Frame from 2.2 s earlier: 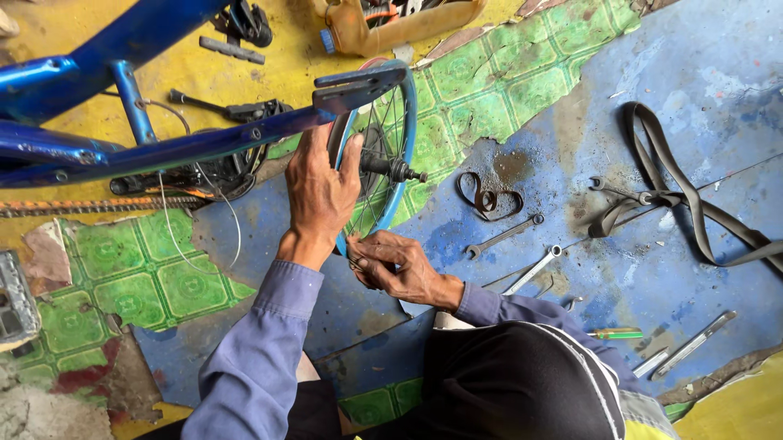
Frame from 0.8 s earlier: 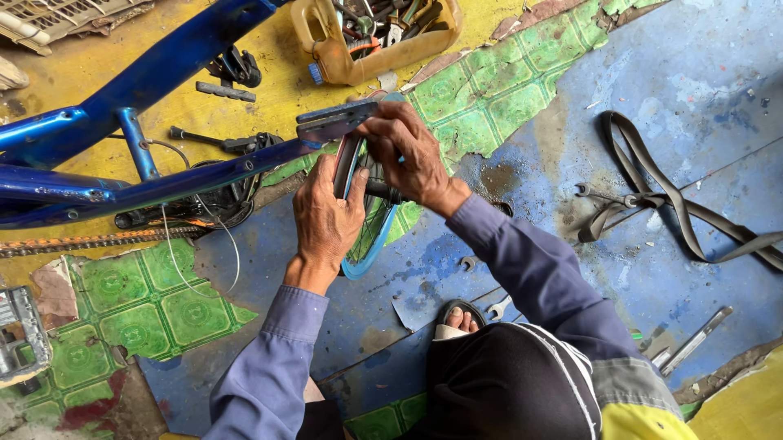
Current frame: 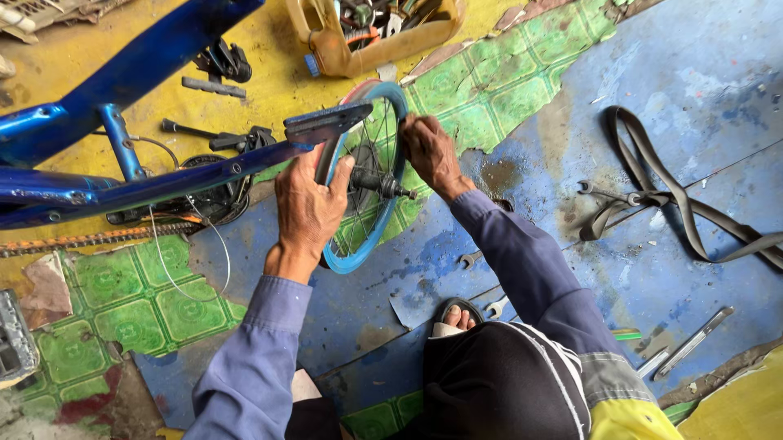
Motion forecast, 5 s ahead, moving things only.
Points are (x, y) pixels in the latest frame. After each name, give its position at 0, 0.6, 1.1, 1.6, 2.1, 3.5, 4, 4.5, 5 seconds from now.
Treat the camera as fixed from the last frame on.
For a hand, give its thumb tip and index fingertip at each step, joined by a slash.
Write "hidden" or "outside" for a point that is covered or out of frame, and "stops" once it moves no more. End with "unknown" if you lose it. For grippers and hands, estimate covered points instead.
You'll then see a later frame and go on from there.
small blue bicycle wheel: (363, 177) (356, 177) (351, 181) (358, 184) (367, 184) (378, 184) (378, 180) (371, 178) (368, 177)
brown piece of sandpaper: (405, 132) (380, 250) (336, 256) (339, 179) (395, 104) (408, 123) (394, 149) (376, 179) (369, 214)
left hand: (351, 159)/(335, 146) (337, 158)/(321, 156) (336, 155)/(316, 144) (313, 151)/(324, 156) (361, 158)/(341, 166) (373, 160)/(352, 170) (375, 150)/(356, 153) (366, 144)/(350, 137) (360, 144)/(347, 137)
right hand: (405, 127)/(403, 126) (379, 249)/(372, 246) (327, 238)/(334, 244) (337, 165)/(343, 165) (397, 90)/(402, 93) (401, 116)/(395, 113) (387, 147)/(380, 136) (381, 182)/(360, 165) (373, 218)/(354, 203)

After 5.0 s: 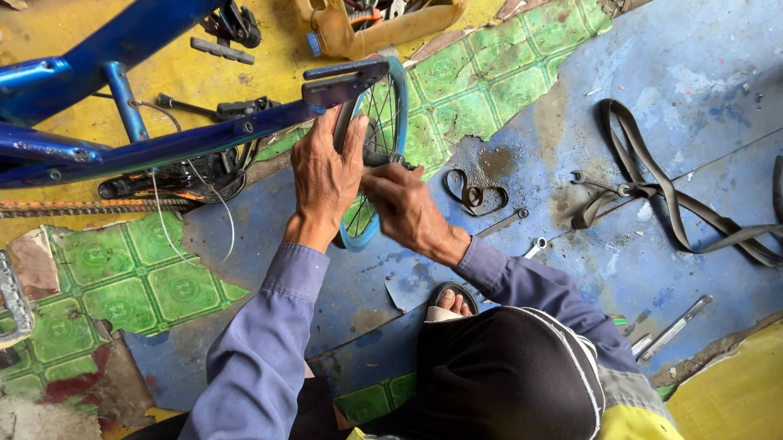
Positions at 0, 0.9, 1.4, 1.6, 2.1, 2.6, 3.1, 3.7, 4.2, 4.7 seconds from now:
small blue bicycle wheel: (371, 155) (369, 156) (373, 157) (372, 156) (368, 156) (374, 158) (396, 165) (406, 162) (368, 177) (374, 174)
brown piece of sandpaper: (371, 193) (367, 221) (391, 200) (376, 246) (389, 235) (394, 209) (471, 172) (445, 220) (395, 171) (374, 102)
left hand: (365, 121)/(351, 115) (359, 111)/(346, 109) (369, 115)/(355, 105) (364, 115)/(351, 115) (354, 113)/(340, 106) (364, 115)/(353, 109) (419, 156)/(395, 145) (412, 154)/(415, 124) (327, 129)/(325, 101) (363, 138)/(343, 105)
right hand: (374, 197)/(356, 181) (374, 224)/(362, 208) (407, 203)/(387, 186) (385, 244)/(367, 229) (394, 221)/(382, 211) (393, 202)/(387, 192) (483, 141)/(480, 138) (424, 225)/(432, 204) (401, 164)/(387, 145) (371, 87)/(374, 84)

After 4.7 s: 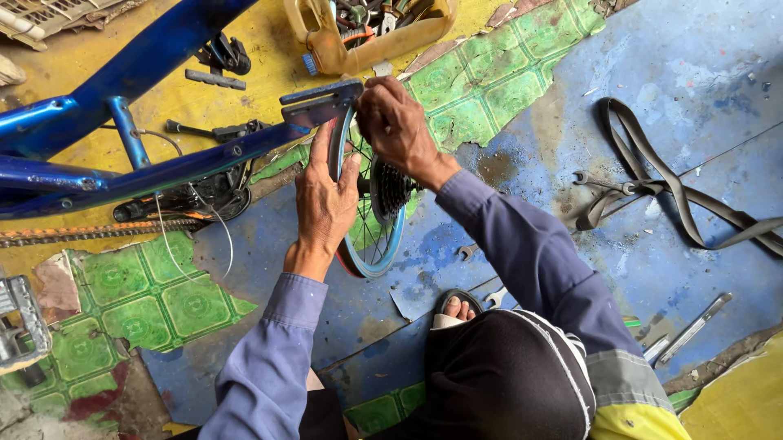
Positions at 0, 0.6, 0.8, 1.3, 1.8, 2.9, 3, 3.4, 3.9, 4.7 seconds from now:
brown piece of sandpaper: (366, 116) (400, 127) (397, 114) (402, 140) (403, 218) (400, 247) (398, 260) (383, 306) (348, 248) (358, 264)
left hand: (356, 152)/(336, 121) (357, 149)/(345, 122) (365, 148)/(354, 117) (350, 148)/(345, 144) (352, 152)/(341, 133) (352, 152)/(332, 119) (355, 151)/(331, 115) (358, 154)/(328, 115) (306, 143)/(326, 110) (322, 146)/(324, 123)
right hand: (362, 102)/(364, 99) (400, 118)/(407, 118) (401, 108)/(401, 101) (407, 132)/(399, 132) (402, 216)/(405, 221) (400, 243)/(391, 233) (399, 251)/(392, 252) (371, 276)/(375, 278) (341, 200)/(338, 198) (363, 258)/(340, 236)

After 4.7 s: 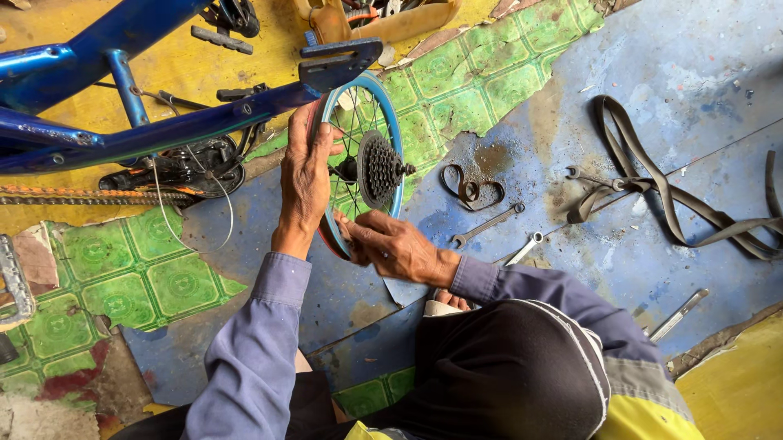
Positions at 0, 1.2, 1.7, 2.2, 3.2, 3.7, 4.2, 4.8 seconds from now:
small blue bicycle wheel: (358, 167) (360, 166) (363, 165) (365, 163) (367, 162) (372, 162) (372, 166) (379, 170)
brown piece of sandpaper: (356, 244) (405, 223) (403, 222) (408, 212) (424, 195) (376, 194) (372, 162) (412, 161)
left hand: (325, 121)/(327, 99) (330, 123)/(319, 100) (337, 119)/(326, 103) (341, 115)/(326, 99) (350, 119)/(341, 97) (358, 121)/(345, 92) (358, 124)/(341, 89) (376, 133)/(363, 94)
right hand: (361, 239)/(339, 214) (407, 219)/(398, 211) (399, 209)/(400, 213) (402, 192)/(404, 196) (426, 170)/(421, 169) (370, 189)/(358, 172) (359, 145)/(370, 145) (401, 138)/(403, 137)

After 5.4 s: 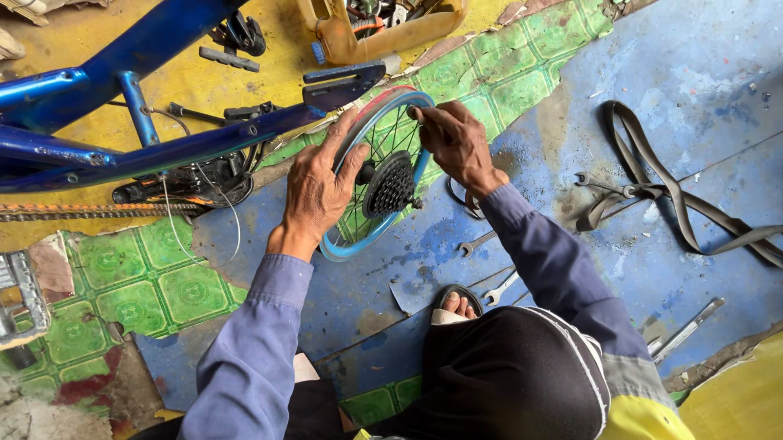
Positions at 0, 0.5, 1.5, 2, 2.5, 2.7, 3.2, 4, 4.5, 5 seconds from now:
small blue bicycle wheel: (376, 176) (373, 175) (377, 174) (381, 176) (386, 176) (386, 177) (378, 172) (385, 172) (402, 171) (421, 172)
brown piece of sandpaper: (427, 132) (433, 160) (432, 174) (407, 139) (439, 126) (437, 129) (412, 214) (397, 269) (427, 211) (445, 189)
left hand: (364, 146)/(350, 105) (353, 147)/(342, 107) (366, 142)/(352, 104) (376, 146)/(361, 106) (382, 150)/(368, 108) (380, 145)/(365, 107) (369, 127)/(356, 103) (376, 120)/(371, 89) (367, 127)/(394, 106) (405, 134)/(413, 110)
right hand: (421, 122)/(418, 111) (437, 137)/(430, 130) (436, 154)/(425, 145) (406, 132)/(393, 117) (431, 113)/(428, 104) (448, 116)/(445, 100) (407, 204)/(402, 196) (384, 251)/(385, 256) (422, 173)/(412, 176) (443, 150)/(434, 151)

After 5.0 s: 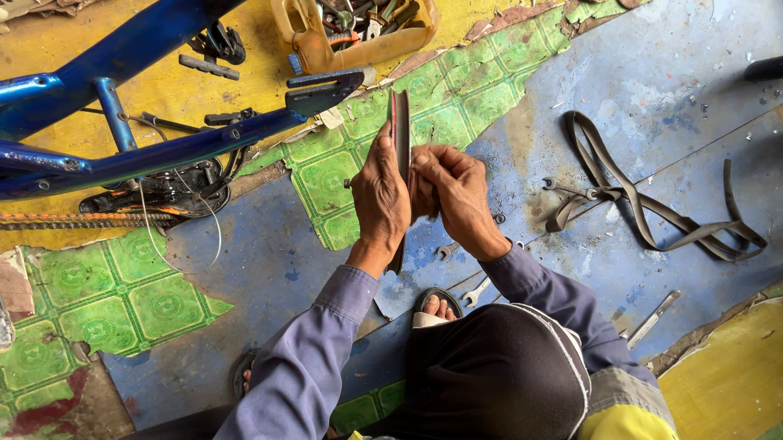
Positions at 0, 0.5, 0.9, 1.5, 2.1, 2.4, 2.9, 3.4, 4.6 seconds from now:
small blue bicycle wheel: (400, 177) (401, 179) (402, 180) (389, 180) (379, 175) (381, 176) (385, 174) (379, 173) (375, 172)
brown piece of sandpaper: (423, 193) (424, 145) (415, 132) (419, 115) (410, 174) (389, 223) (376, 261) (388, 187) (413, 121)
left hand: (384, 141)/(390, 118) (403, 143)/(402, 161) (397, 137)/(392, 157) (385, 135)/(373, 157) (385, 123)/(362, 144) (386, 123)/(364, 145) (387, 117)/(366, 140) (386, 109)/(368, 132) (377, 127)/(363, 134)
right hand: (420, 156)/(411, 158) (426, 108)/(420, 110) (420, 102)/(418, 103) (418, 97)/(420, 89) (404, 178)/(402, 152) (387, 218)/(384, 220) (366, 251)/(369, 247) (378, 156)/(383, 166) (425, 94)/(421, 102)

